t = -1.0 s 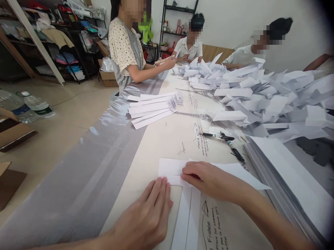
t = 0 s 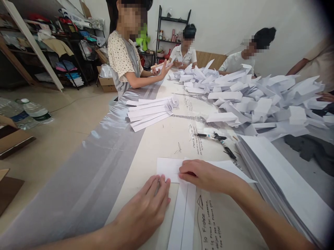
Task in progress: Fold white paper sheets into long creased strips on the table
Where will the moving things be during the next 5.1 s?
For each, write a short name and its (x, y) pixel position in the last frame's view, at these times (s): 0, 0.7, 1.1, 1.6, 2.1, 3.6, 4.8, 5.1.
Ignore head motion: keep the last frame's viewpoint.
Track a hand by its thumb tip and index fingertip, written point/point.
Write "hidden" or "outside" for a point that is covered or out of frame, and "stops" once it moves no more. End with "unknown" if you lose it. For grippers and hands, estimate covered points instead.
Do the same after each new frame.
white paper sheet: (200, 174) (197, 171) (198, 171) (198, 171) (197, 172) (197, 172) (197, 172) (192, 166)
narrow folded white paper strip: (184, 212) (184, 212) (184, 212) (184, 212) (184, 212) (184, 212) (184, 212) (169, 205)
left hand: (168, 200)/(171, 183) (168, 199)/(170, 184) (167, 201)/(171, 183) (168, 204)/(172, 183) (174, 204)/(179, 183) (178, 202)/(182, 180) (170, 200)/(183, 184) (160, 186)/(174, 175)
right hand: (180, 175)/(194, 180) (197, 187)/(179, 180) (199, 186)/(180, 177) (196, 194)/(181, 179) (197, 195)/(182, 178) (214, 201)/(201, 181) (220, 203)/(207, 185) (208, 186)/(194, 179)

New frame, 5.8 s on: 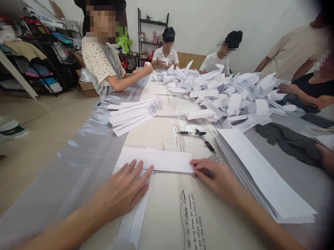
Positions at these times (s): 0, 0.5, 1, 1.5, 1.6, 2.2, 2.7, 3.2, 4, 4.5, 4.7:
left hand: (145, 183)/(153, 170) (144, 183)/(156, 169) (144, 183)/(156, 169) (144, 183)/(156, 169) (144, 183)/(156, 170) (144, 188)/(148, 171) (144, 188)/(153, 171) (148, 189)/(157, 170) (153, 192)/(161, 170) stops
right hand: (196, 170)/(195, 175) (197, 170)/(190, 170) (196, 173)/(189, 173) (193, 174)/(187, 174) (186, 173)/(180, 169) (178, 174)/(171, 175) (180, 180)/(171, 177) (180, 179)/(171, 178) (193, 190)/(180, 178) (181, 192)/(172, 174) (186, 193)/(181, 176)

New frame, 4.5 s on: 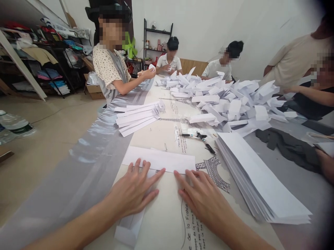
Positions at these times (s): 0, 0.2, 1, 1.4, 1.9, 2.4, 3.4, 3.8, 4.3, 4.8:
white paper sheet: (159, 160) (159, 160) (159, 161) (160, 161) (159, 161) (160, 160) (180, 185) (186, 184) (183, 194) (176, 195)
narrow folded white paper strip: (137, 197) (137, 197) (137, 197) (137, 197) (137, 197) (137, 197) (136, 193) (127, 177) (123, 183) (123, 183)
left hand: (155, 189)/(164, 169) (155, 189)/(164, 169) (155, 190)/(163, 168) (154, 192)/(153, 169) (142, 179)/(142, 169) (136, 176)/(132, 165) (143, 182)/(151, 159) (133, 172)/(135, 160) (161, 182)/(158, 162) (161, 187)/(159, 165)
right hand: (182, 189)/(174, 172) (187, 191)/(182, 174) (172, 189)/(165, 173) (170, 190)/(165, 174) (185, 181)/(182, 177) (189, 176)/(186, 181) (175, 168)/(180, 171) (183, 170)/(180, 168) (170, 185)/(162, 167) (169, 183)/(156, 171)

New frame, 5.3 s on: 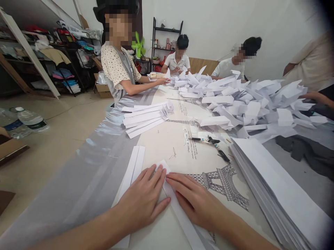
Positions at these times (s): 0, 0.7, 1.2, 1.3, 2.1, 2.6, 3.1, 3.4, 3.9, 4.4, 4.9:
white paper sheet: (185, 207) (185, 209) (186, 211) (186, 211) (185, 212) stops
left hand: (170, 200)/(168, 173) (171, 200)/(167, 172) (171, 198)/(168, 175) (171, 198)/(167, 176) (169, 198)/(166, 174) (170, 198)/(164, 174) (170, 197)/(164, 174) (170, 197)/(165, 174) (170, 199)/(167, 177) (170, 199)/(167, 175) (169, 193)/(169, 172)
right hand: (179, 193)/(164, 178) (177, 194)/(164, 172) (176, 194)/(164, 172) (176, 194)/(163, 173) (168, 189)/(160, 168) (171, 189)/(160, 169) (170, 188)/(160, 170) (170, 187)/(161, 170) (170, 187)/(160, 169) (170, 188)/(160, 168) (186, 211)/(173, 188)

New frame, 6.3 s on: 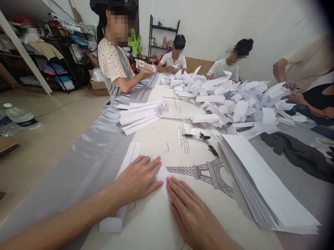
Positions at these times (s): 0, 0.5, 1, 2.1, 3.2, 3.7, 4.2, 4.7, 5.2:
right hand: (178, 202)/(164, 182) (169, 190)/(165, 194) (175, 181)/(165, 175) (170, 183)/(160, 171) (166, 174)/(153, 160) (166, 174)/(154, 160) (166, 174)/(155, 162) (166, 175)/(158, 169) (182, 193)/(169, 183)

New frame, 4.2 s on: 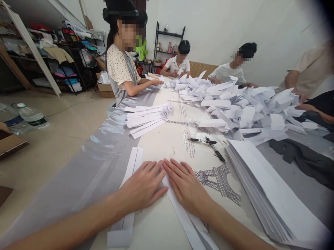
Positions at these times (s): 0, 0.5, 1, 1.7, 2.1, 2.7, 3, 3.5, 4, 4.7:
white paper sheet: (182, 206) (182, 206) (180, 203) (175, 195) stops
left hand: (167, 187)/(165, 173) (169, 186)/(167, 167) (170, 184)/(167, 163) (171, 192)/(171, 163) (171, 191)/(171, 163) (170, 190)/(170, 162) (169, 190)/(178, 175) (170, 190)/(177, 175) (170, 191)/(176, 176) (170, 191)/(177, 181)
right hand: (172, 178)/(161, 165) (173, 179)/(165, 173) (189, 199)/(176, 188) (181, 185)/(170, 174) (183, 190)/(170, 176) (196, 226)/(183, 205) (200, 234)/(188, 214) (194, 244)/(189, 216) (201, 229)/(192, 216) (205, 235)/(191, 218)

